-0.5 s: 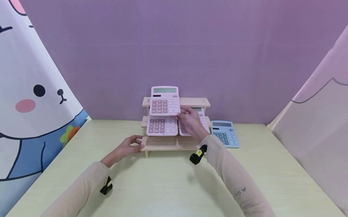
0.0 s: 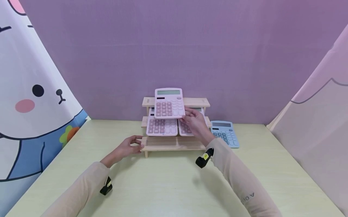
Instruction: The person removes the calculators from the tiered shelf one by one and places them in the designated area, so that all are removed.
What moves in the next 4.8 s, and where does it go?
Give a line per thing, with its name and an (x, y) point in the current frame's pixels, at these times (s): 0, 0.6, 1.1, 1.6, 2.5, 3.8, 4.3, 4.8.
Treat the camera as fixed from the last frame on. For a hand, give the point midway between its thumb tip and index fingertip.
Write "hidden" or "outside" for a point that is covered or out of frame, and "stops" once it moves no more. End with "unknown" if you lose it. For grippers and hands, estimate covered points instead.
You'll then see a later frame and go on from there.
pink calculator: (170, 103) (177, 104) (188, 104) (199, 105) (219, 107) (237, 117) (242, 124) (247, 129)
right hand: (182, 113) (190, 114) (201, 114) (212, 116) (232, 119) (250, 130) (255, 136) (260, 141)

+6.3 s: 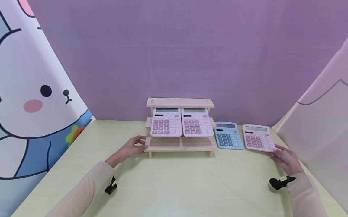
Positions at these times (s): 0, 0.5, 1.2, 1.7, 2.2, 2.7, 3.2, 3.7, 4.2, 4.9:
right hand: (272, 149) (271, 148) (269, 148) (269, 148) (268, 148) (269, 148) (270, 148) (270, 148) (271, 149) (265, 145)

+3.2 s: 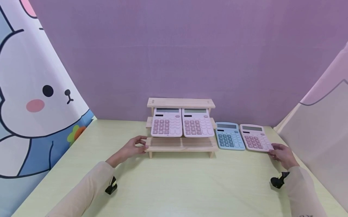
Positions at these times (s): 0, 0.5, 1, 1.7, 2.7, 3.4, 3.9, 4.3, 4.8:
right hand: (271, 149) (271, 149) (272, 150) (266, 146) (243, 145) (231, 147) (223, 144) (217, 139) (212, 135)

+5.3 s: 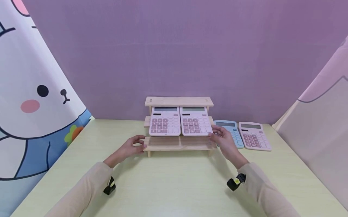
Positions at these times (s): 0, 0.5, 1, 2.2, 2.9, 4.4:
pink calculator: (195, 121) (195, 121) (196, 121) (196, 121) (197, 122) (213, 125)
right hand: (210, 131) (210, 130) (210, 130) (211, 131) (212, 132) (228, 136)

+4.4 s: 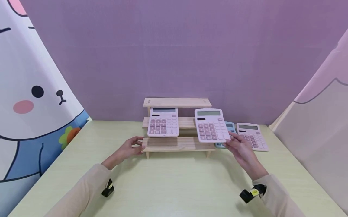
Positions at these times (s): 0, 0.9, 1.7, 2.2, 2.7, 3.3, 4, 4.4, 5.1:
pink calculator: (211, 125) (228, 128) (235, 137) (236, 145) (236, 150) (234, 153) stops
right hand: (226, 137) (243, 141) (251, 150) (253, 157) (252, 162) (251, 164) (250, 165) (248, 166) (250, 168)

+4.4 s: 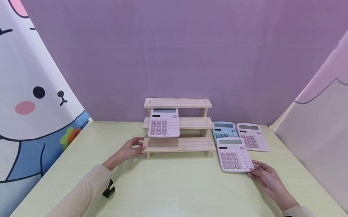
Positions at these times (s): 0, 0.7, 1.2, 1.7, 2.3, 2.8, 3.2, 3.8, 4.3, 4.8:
right hand: (249, 166) (251, 168) (251, 170) (251, 170) (252, 169) (251, 169) (252, 167) (244, 158) (229, 155) (213, 151)

